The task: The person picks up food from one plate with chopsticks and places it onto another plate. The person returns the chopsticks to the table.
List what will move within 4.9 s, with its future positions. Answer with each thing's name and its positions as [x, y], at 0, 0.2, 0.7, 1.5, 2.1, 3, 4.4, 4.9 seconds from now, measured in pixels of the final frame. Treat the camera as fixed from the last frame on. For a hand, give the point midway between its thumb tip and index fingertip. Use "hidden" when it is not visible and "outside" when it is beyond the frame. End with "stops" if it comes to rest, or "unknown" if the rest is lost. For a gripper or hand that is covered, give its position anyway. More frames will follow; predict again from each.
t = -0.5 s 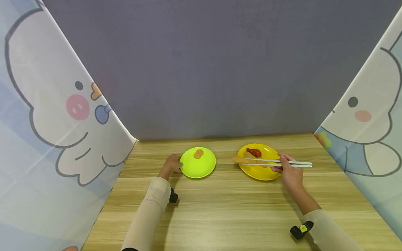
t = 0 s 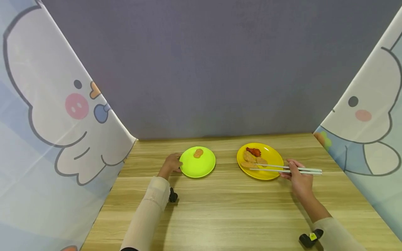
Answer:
pair of pale chopsticks: [288, 169] [288, 170] [288, 168] [263, 159] [247, 154] [225, 149] [216, 149] [218, 148]
right hand: [293, 163] [293, 164] [293, 162] [265, 152] [250, 146] [226, 142] [215, 142] [219, 142]

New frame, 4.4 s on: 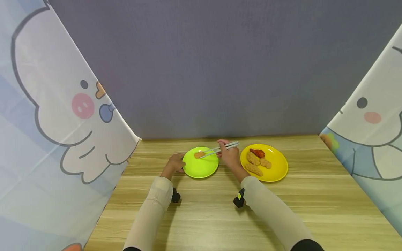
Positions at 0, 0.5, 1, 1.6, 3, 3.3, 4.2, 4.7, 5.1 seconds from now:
pair of pale chopsticks: [219, 149] [222, 149] [227, 148] [237, 149] [283, 151] [292, 152] [304, 160] [310, 157] [301, 154]
small chicken nugget: [200, 155] [202, 155] [204, 153] [212, 152] [250, 149] [259, 148] [271, 154] stops
right hand: [218, 143] [222, 142] [227, 141] [239, 141] [289, 143] [299, 145] [311, 152] [316, 150] [304, 147]

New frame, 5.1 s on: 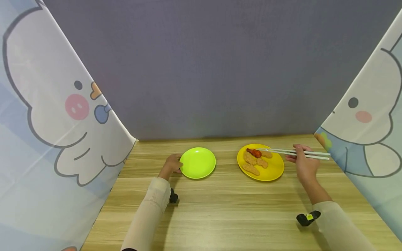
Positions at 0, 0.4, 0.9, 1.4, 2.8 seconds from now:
pair of pale chopsticks: [297, 153] [275, 157] [251, 171] [239, 186] [234, 202]
right hand: [300, 146] [276, 153] [247, 170] [233, 189] [234, 209]

